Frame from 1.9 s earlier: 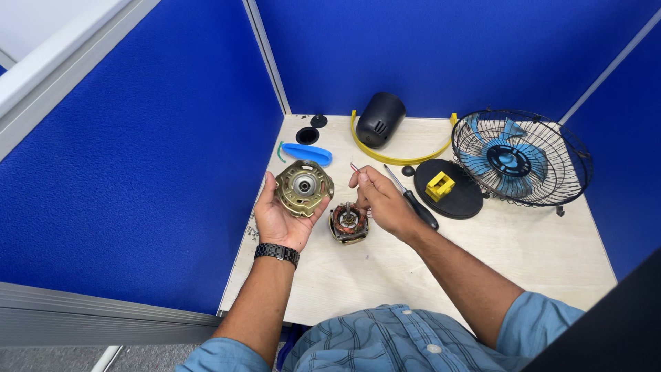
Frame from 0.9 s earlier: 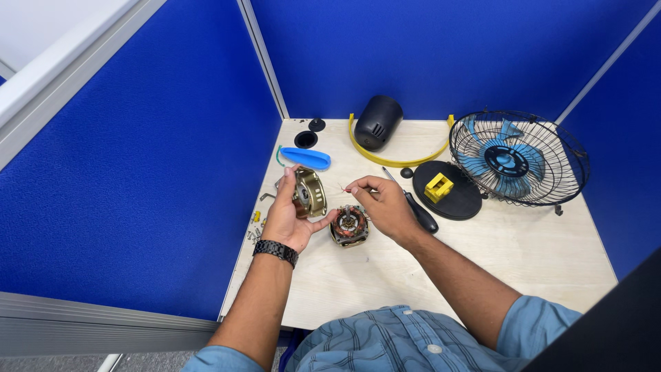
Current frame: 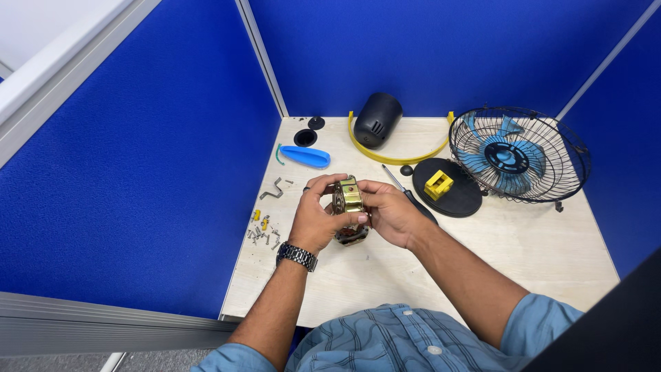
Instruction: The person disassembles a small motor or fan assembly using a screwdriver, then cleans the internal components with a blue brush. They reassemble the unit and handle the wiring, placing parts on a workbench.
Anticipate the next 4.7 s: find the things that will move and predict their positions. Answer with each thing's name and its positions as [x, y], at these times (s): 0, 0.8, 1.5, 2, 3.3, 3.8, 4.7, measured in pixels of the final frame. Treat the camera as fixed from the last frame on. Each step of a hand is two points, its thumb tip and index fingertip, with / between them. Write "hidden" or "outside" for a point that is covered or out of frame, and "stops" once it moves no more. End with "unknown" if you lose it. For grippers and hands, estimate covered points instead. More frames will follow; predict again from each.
left hand: [368, 223]/[348, 179] [369, 226]/[350, 181] [368, 229]/[351, 183] [368, 226]/[349, 183] [344, 191]/[346, 188] [354, 185]/[355, 179] [399, 244]/[398, 231]
right hand: [359, 193]/[347, 190] [361, 194]/[348, 193] [361, 197]/[344, 195] [360, 196]/[353, 190] [365, 185]/[361, 183] [367, 189]/[358, 175] [378, 206]/[359, 194]

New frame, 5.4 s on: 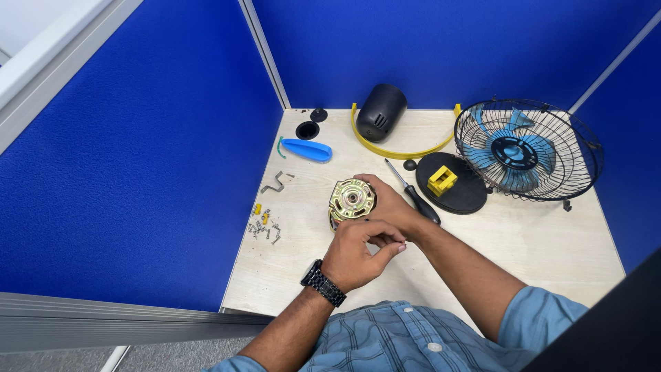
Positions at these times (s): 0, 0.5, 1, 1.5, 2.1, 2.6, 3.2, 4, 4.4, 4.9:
brass-colored motor end cover: [352, 199] [347, 197] [342, 201] [339, 198] [337, 198] [344, 210] [343, 214] [355, 210] stops
left hand: [401, 247]/[400, 242] [403, 251]/[402, 244] [401, 252]/[399, 246] [400, 251]/[399, 245] [398, 247]/[397, 242] [406, 258]/[406, 255] [391, 279]/[402, 274] [354, 209]/[353, 199] [353, 207]/[350, 198] [364, 236]/[355, 201]
right hand: [352, 226]/[355, 179] [353, 223]/[353, 181] [348, 227]/[346, 179] [345, 224]/[345, 177] [342, 224]/[346, 177] [351, 234]/[353, 193] [347, 243]/[356, 197] [352, 241]/[360, 198] [351, 240]/[361, 196] [363, 244]/[375, 243]

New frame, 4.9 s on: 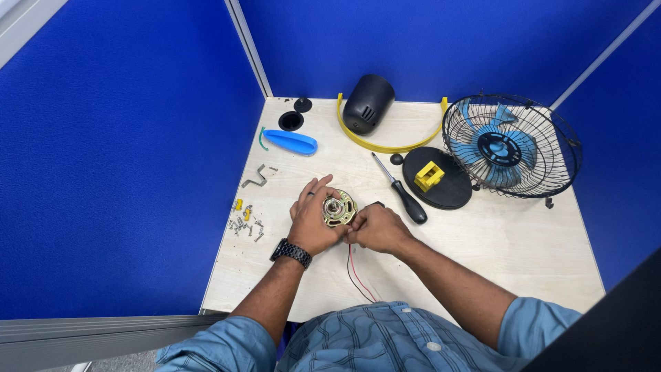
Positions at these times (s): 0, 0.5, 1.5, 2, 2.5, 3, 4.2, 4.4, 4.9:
left hand: [348, 233]/[338, 197] [349, 230]/[339, 190] [350, 242]/[309, 198] [343, 241]/[319, 203] stops
right hand: [347, 242]/[358, 240] [362, 230]/[364, 236] [328, 223]/[335, 204] [331, 236]/[332, 188] [329, 242]/[322, 188] [331, 239]/[319, 188] [333, 240]/[317, 191] [331, 241]/[318, 191] [351, 217]/[344, 176]

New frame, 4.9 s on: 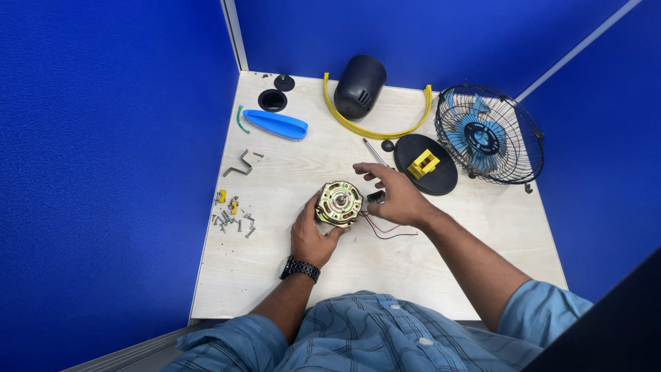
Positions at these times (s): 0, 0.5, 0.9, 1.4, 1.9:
left hand: [347, 229]/[319, 191] [349, 229]/[321, 190] [349, 227]/[321, 191] [346, 225]/[323, 191] [280, 234]/[265, 227]
right hand: [364, 208]/[355, 165] [356, 212]/[339, 179] [356, 212]/[338, 180] [344, 227]/[342, 173] [358, 234]/[348, 177]

